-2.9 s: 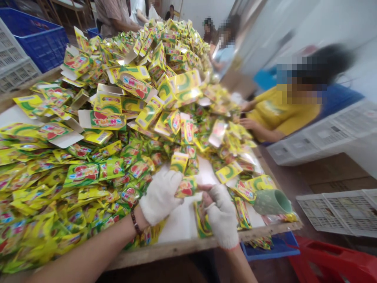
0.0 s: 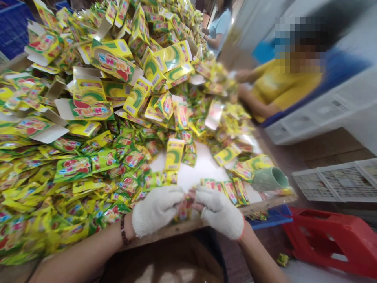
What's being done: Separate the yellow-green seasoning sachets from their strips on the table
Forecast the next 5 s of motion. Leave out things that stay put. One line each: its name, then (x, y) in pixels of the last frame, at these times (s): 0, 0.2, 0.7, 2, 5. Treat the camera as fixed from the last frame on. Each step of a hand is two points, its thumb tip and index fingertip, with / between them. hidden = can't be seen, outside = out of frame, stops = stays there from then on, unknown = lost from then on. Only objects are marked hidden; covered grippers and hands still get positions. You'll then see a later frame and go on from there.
yellow-green small carton: (184, 208) (184, 207) (233, 192) (249, 189) hidden
stack of yellow-green sachets: hidden hidden (155, 182) (175, 189) (182, 196)
left hand: (183, 202)/(185, 208) (182, 201)/(185, 197) (148, 192)/(148, 197) (167, 179)/(173, 176) unknown
right hand: (193, 203)/(186, 204) (193, 201)/(188, 198) (232, 177)/(228, 173) (184, 186)/(185, 189) (183, 186)/(178, 186)

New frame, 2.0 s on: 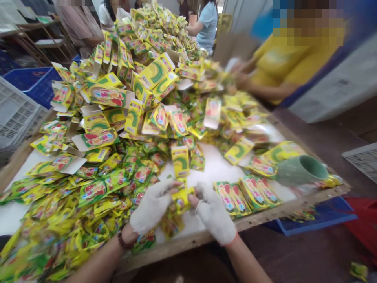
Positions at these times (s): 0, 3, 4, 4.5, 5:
yellow-green small carton: (180, 161) hidden (177, 209) (178, 209) (186, 219)
stack of yellow-green sachets: (183, 199) (189, 207) (190, 201) hidden hidden
right hand: (191, 195)/(193, 198) (187, 196)/(183, 197) (192, 206)/(189, 209) (185, 214)/(190, 223) (193, 208)/(191, 200)

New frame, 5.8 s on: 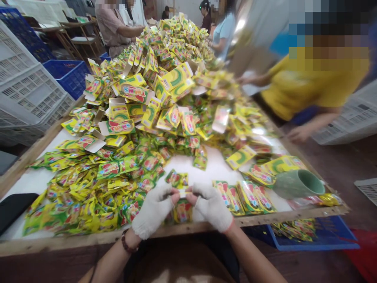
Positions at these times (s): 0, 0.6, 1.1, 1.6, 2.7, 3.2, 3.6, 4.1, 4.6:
yellow-green small carton: (183, 209) (185, 210) (215, 204) (222, 195) hidden hidden hidden hidden hidden
yellow-green small carton: (151, 112) (151, 112) (151, 112) (151, 112) (151, 112) (149, 110) (157, 159) (167, 187) (170, 190)
stack of yellow-green sachets: hidden hidden hidden (184, 180) (174, 185) (173, 186) (189, 174) (186, 176) (189, 184)
left hand: (179, 194)/(179, 197) (179, 203)/(184, 202) (170, 177)/(173, 177) (163, 181)/(161, 183) (170, 186)/(172, 182) (151, 124)/(145, 112) (154, 169)/(156, 154) (167, 191)/(169, 171) (164, 195)/(170, 180)
right hand: (187, 194)/(184, 195) (193, 204)/(184, 205) (208, 179)/(204, 176) (184, 183)/(185, 180) (174, 184)/(171, 179) (174, 184)/(172, 183) (189, 170)/(186, 171) (186, 168)/(185, 171) (186, 179)/(189, 183)

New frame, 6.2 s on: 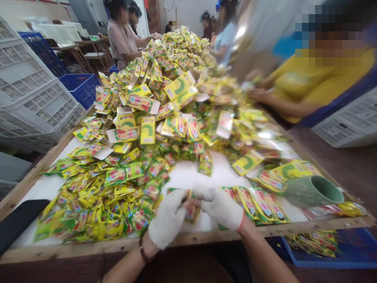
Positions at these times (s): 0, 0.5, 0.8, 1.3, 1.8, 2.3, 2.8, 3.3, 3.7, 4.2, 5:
yellow-green small carton: (191, 208) (190, 217) (190, 217) (191, 217) (206, 212) (223, 196) stops
yellow-green small carton: (148, 130) (148, 130) (148, 130) (148, 130) (148, 130) (148, 130) (148, 130) (148, 130) (148, 130) (148, 130) (162, 208)
stack of yellow-green sachets: hidden hidden hidden hidden hidden (177, 194) (171, 193) (178, 201) (181, 197) (180, 192) (185, 192)
left hand: (187, 203)/(190, 193) (185, 204)/(184, 203) (184, 204)/(184, 203) (183, 203)/(185, 208) (178, 198)/(180, 194) (169, 191)/(175, 190) (167, 186)/(166, 185) (171, 191)/(174, 194) (177, 196)/(179, 188) (166, 171)/(167, 168) (162, 193)/(162, 180)
right hand: (194, 201)/(192, 204) (196, 201)/(195, 203) (196, 201)/(193, 201) (196, 201)/(195, 209) (209, 196)/(204, 197) (184, 211)/(180, 204) (177, 219)/(172, 209) (181, 196)/(188, 196) (183, 193)/(190, 196) (179, 189)/(180, 191) (184, 186)/(184, 190)

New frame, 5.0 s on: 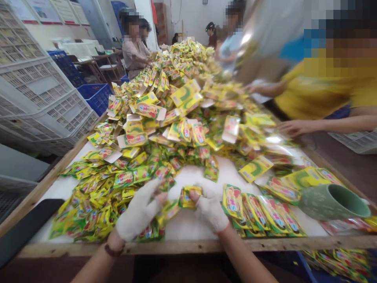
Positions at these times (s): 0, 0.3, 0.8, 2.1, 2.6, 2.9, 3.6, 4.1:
yellow-green small carton: (167, 211) (183, 211) (175, 200) (185, 200) (184, 199) (188, 204) (182, 223) (182, 223)
stack of yellow-green sachets: (190, 197) (194, 191) (203, 190) (195, 197) hidden hidden hidden hidden
left hand: (167, 196)/(168, 184) (183, 220)/(178, 192) (170, 190)/(176, 190) (178, 199)/(181, 191) (183, 196)/(184, 188) (185, 203)/(185, 187) (181, 213)/(184, 208) (177, 205)/(179, 213)
right hand: (190, 190)/(190, 194) (194, 185)/(195, 190) (201, 184)/(199, 185) (191, 196)/(190, 202) (187, 201)/(183, 198) (193, 199)/(190, 199) (189, 209)/(185, 205) (186, 204)/(184, 211)

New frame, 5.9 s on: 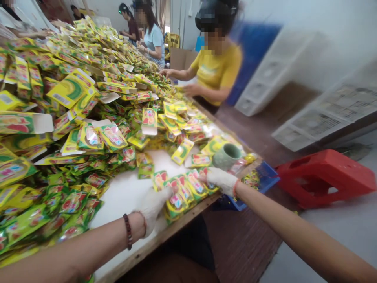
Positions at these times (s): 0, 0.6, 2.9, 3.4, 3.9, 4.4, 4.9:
handful of loose yellow-green sachets: hidden hidden (128, 183) (117, 191) (123, 194) (102, 209) (74, 220)
left hand: (182, 185)/(178, 183) (169, 181)/(172, 180) (126, 211)/(129, 190) (115, 205)/(121, 196) (116, 203)/(117, 190) (96, 201)/(101, 202) (68, 209)/(71, 217)
right hand: (198, 176)/(203, 178) (196, 183)/(188, 176) (131, 178)/(126, 176) (132, 167)/(129, 154) (120, 152)/(117, 145) (132, 169)/(129, 161) (140, 200)/(139, 194)

